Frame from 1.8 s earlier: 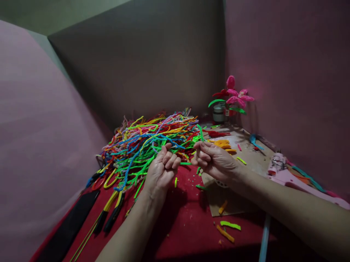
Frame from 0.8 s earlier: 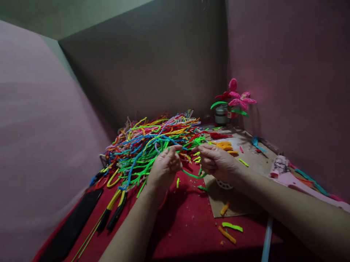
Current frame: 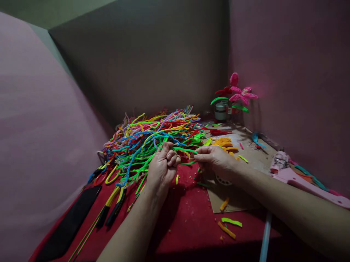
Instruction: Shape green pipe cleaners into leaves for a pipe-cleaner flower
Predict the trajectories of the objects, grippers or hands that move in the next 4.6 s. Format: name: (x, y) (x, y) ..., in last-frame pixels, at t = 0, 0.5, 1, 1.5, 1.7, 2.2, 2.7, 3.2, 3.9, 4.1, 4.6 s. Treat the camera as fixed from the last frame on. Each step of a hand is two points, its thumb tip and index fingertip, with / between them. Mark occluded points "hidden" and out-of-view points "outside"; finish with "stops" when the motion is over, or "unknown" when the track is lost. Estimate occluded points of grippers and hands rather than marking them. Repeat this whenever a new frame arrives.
green pipe cleaner: (185, 151) (185, 159) (183, 147) (182, 148) (182, 149) (182, 149) (182, 151) stops
left hand: (167, 140)/(171, 145) (165, 139)/(172, 146) (155, 139)/(159, 140) (196, 156)/(199, 155) (194, 155)/(196, 158) (194, 154)/(193, 158) (196, 155)/(196, 159) (193, 153)/(192, 158) (194, 154)/(193, 162) (193, 152)/(191, 160) (192, 152)/(188, 163)
right hand: (193, 158)/(194, 160) (192, 169)/(200, 174) (195, 154)/(203, 161) (193, 163)/(197, 169) (193, 165)/(194, 171) (195, 164)/(194, 164) (197, 163)/(199, 159) (195, 160)/(194, 164) (193, 164)/(197, 168) (193, 161)/(197, 170) (193, 164)/(194, 170)

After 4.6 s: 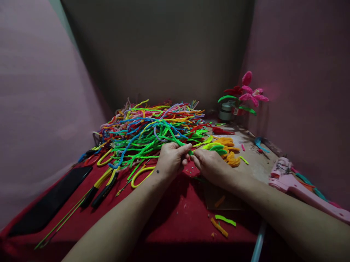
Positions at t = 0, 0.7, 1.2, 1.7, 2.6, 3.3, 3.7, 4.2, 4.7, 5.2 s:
green pipe cleaner: (182, 143) (185, 144) (187, 144) (188, 144) (189, 143) (188, 144) (190, 145) (192, 143) (193, 147) (192, 150)
left hand: (193, 143)/(187, 155) (194, 143)/(186, 153) (196, 145)/(186, 154) (197, 145)/(189, 155) (198, 145)/(190, 155) (196, 147)/(188, 157) (195, 145)/(191, 155) (193, 150)/(195, 150) (194, 154)/(194, 156) (192, 158)/(191, 160)
right hand: (192, 157)/(192, 163) (192, 154)/(195, 161) (192, 157)/(192, 159) (192, 157)/(194, 157) (192, 157)/(195, 158) (192, 155)/(197, 160) (193, 153)/(197, 158) (194, 155)/(198, 157) (194, 159)/(198, 159) (195, 163)/(200, 165)

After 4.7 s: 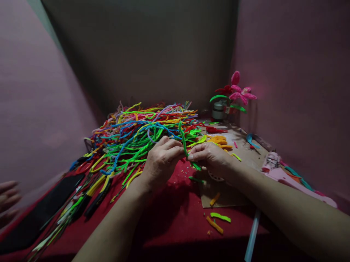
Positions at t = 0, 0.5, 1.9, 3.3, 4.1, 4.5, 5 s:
green pipe cleaner: (185, 148) (185, 151) (178, 163) (184, 149) (183, 159) (184, 161) (186, 162)
left hand: (187, 155)/(187, 157) (185, 158)/(185, 161) (182, 163)/(175, 165) (182, 152)/(183, 155) (183, 161)/(182, 167) (181, 158)/(180, 165) (182, 157)/(182, 161)
right hand: (187, 159)/(192, 159) (188, 163)/(193, 165) (189, 162)/(187, 168) (187, 156)/(187, 159) (185, 158)/(180, 155) (184, 161)/(185, 166) (186, 164)/(186, 166)

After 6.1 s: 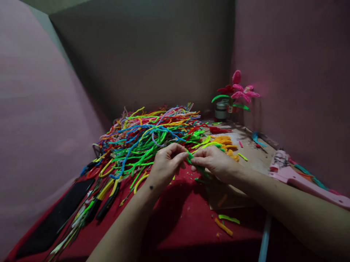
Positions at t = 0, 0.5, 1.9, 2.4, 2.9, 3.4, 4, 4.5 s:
green pipe cleaner: (191, 158) (192, 159) (194, 152) (193, 149) (195, 153) (193, 150) (198, 151) (197, 150)
left hand: (189, 154)/(188, 156) (190, 154)/(189, 156) (193, 152)/(191, 157) (198, 157)/(197, 164) (201, 160)/(199, 170) (197, 158)/(196, 167) (194, 159)/(197, 156) (197, 168)/(206, 168)
right hand: (190, 162)/(192, 170) (190, 164)/(191, 171) (192, 152)/(196, 157) (193, 153)/(198, 156) (195, 145)/(195, 149) (193, 151)/(197, 156) (197, 149)/(202, 151) (196, 155)/(203, 157)

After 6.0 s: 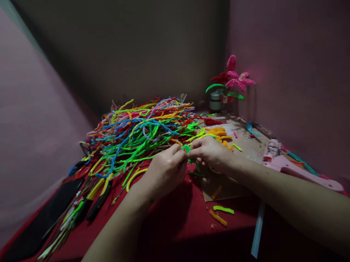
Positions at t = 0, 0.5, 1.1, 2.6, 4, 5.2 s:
green pipe cleaner: (186, 149) (187, 149) (188, 147) (189, 146) (190, 144) (181, 141)
left hand: (184, 160)/(186, 165) (184, 160)/(186, 164) (189, 162)/(192, 161) (189, 159)/(193, 163) (189, 149)/(186, 153) (185, 151)/(182, 153)
right hand: (188, 156)/(196, 159) (188, 157)/(194, 159) (188, 156)/(195, 157) (188, 146)/(194, 148) (187, 143)/(196, 148) (185, 143)/(193, 144)

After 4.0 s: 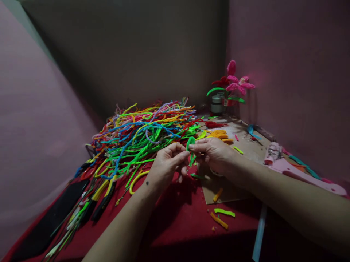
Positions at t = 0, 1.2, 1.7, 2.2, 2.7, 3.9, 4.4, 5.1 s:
green pipe cleaner: (191, 147) (183, 144) (185, 145) (184, 146) (187, 146) (188, 145) (185, 144) (186, 148)
left hand: (190, 152)/(188, 155) (187, 153)/(183, 155) (190, 158)/(186, 157) (188, 158)/(185, 158) (187, 158)/(185, 157) (190, 156)/(187, 154) (187, 154)/(183, 151) (187, 154)/(186, 152)
right hand: (188, 146)/(197, 151) (187, 146)/(194, 147) (190, 147)/(193, 148) (190, 152)/(190, 156) (185, 154)/(193, 159) (186, 152)/(189, 159) (185, 146)/(192, 154) (188, 145)/(188, 150)

